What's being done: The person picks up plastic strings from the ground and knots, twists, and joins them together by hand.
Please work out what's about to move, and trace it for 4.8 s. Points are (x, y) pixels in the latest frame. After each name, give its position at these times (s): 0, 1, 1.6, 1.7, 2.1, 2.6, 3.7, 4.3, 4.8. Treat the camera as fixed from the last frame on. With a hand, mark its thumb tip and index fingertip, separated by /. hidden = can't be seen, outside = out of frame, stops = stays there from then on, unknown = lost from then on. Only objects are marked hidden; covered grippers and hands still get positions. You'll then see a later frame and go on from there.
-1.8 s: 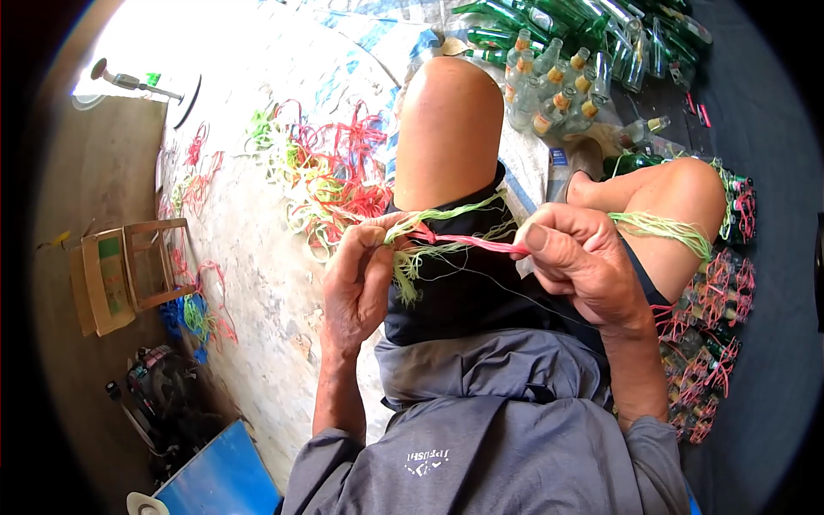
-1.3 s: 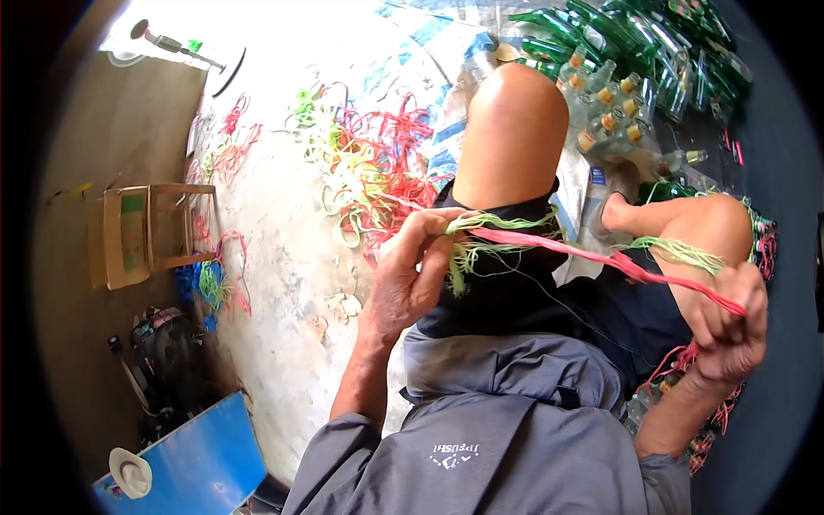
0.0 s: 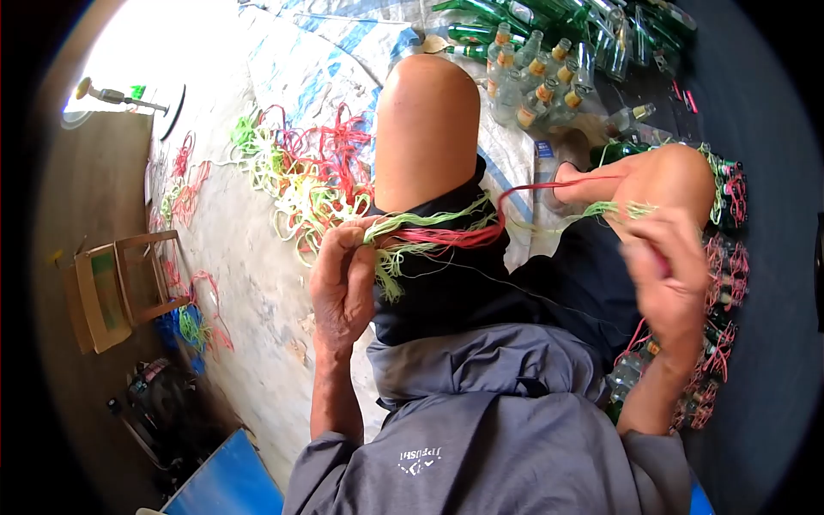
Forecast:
red plastic string bunch: (483, 233) (456, 230) (489, 222) (495, 219) (581, 214) (711, 260) (692, 356) (649, 331) (649, 331)
light green plastic string bunch: (431, 225) (417, 225) (420, 225) (420, 226) (424, 225) (431, 228) (510, 186) (511, 147) (519, 130)
left hand: (362, 246)/(371, 236) (362, 243)/(373, 235) (362, 240)/(372, 231) (363, 239)/(373, 230) (360, 236)/(372, 223) (358, 237)/(372, 222) (322, 132)/(345, 101) (338, 79)/(379, 38) (405, 75)/(429, 55)
right hand: (639, 247)/(638, 226) (497, 228)/(497, 221) (524, 220)/(524, 217) (540, 217)/(539, 216) (660, 208)/(651, 195) (780, 256)/(776, 246) (705, 370)/(705, 368) (591, 394)/(597, 385) (617, 304)/(640, 267)

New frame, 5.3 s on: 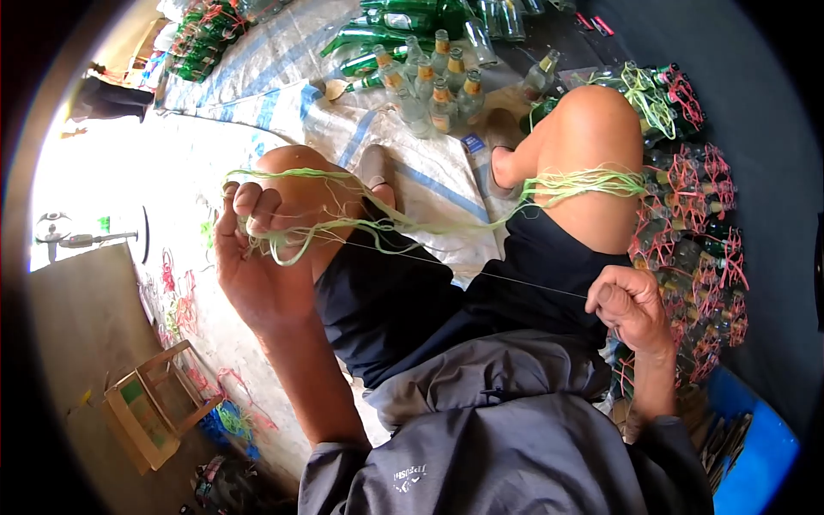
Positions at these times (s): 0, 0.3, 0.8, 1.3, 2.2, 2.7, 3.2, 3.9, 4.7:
light green plastic string bunch: (367, 219) (369, 214) (375, 208) (342, 210) (320, 246) (310, 239) (319, 245) (298, 243) (320, 190)
left hand: (231, 209)/(233, 197) (240, 199)/(249, 198) (240, 195)/(243, 190) (188, 195)/(195, 191) (300, 263)/(295, 226) (283, 270)/(285, 240) (282, 271)/(286, 256) (241, 259)/(262, 262) (150, 269)/(154, 267)
right hand: (594, 287)/(592, 309) (623, 295)/(625, 309) (658, 260)/(660, 274) (655, 305)/(655, 297) (341, 237)/(335, 243) (338, 225)/(333, 240) (351, 227)/(348, 221) (335, 254)/(351, 263) (448, 161)/(462, 185)

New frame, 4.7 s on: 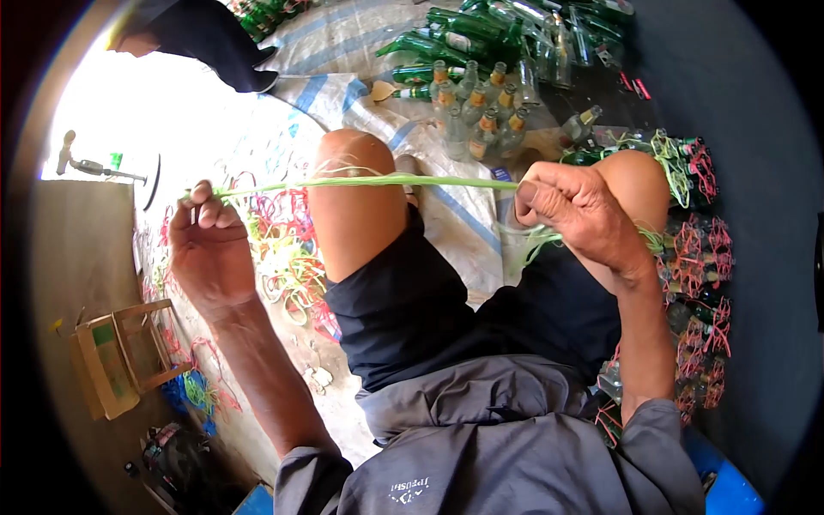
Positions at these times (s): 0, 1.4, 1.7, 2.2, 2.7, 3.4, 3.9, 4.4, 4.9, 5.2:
light green plastic string bunch: (406, 182) (601, 143) (593, 182) (463, 209) (573, 226) (419, 239) (434, 251) (448, 288) (463, 291) (469, 294)
left hand: (180, 208)/(188, 207) (147, 222)/(150, 223) (137, 210)/(139, 210) (94, 194)/(100, 170) (148, 138)/(193, 115) (297, 196)/(323, 203) (306, 216)/(325, 213) (414, 271)/(424, 246) (446, 303)/(443, 300) (434, 306)/(429, 304)
right hand: (523, 189)/(526, 213) (739, 180)/(736, 207) (716, 218)/(708, 238) (675, 229)/(678, 213) (389, 319)/(433, 101) (437, 258)/(442, 253) (469, 266)/(480, 269) (460, 295)/(483, 296) (476, 293)/(480, 291) (496, 294)/(505, 295)

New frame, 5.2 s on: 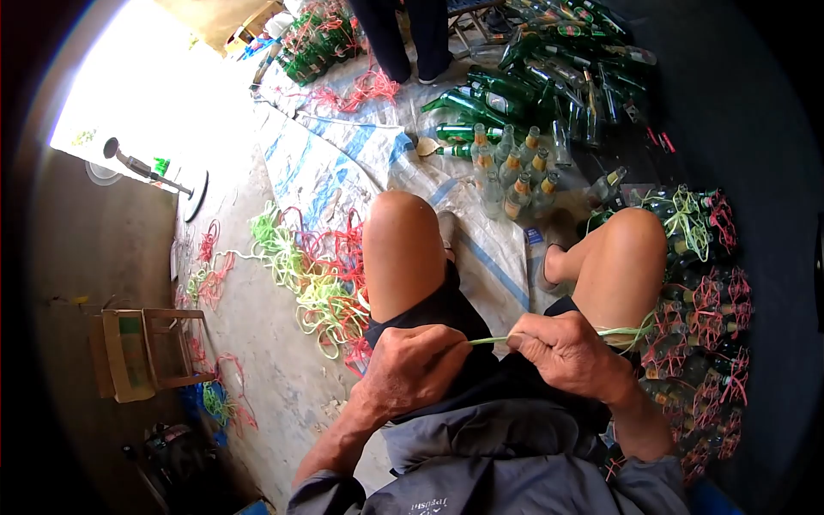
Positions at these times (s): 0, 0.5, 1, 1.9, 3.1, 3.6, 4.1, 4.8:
light green plastic string bunch: (492, 340) (507, 347) (533, 339) (594, 377) (539, 369) (553, 319) (554, 290) (559, 277)
left hand: (463, 348)/(459, 346) (455, 358)/(455, 349) (450, 351)/(451, 342) (508, 385)/(514, 364) (506, 374)/(506, 367) (470, 311)/(474, 304) (428, 271)/(431, 265) (406, 242)/(410, 236)
right hand: (514, 341)/(521, 342) (553, 346)/(557, 347) (614, 335)/(614, 342) (497, 378)/(506, 351) (559, 373)/(563, 374) (619, 333)/(621, 337) (642, 311)/(641, 318) (658, 304)/(655, 309)

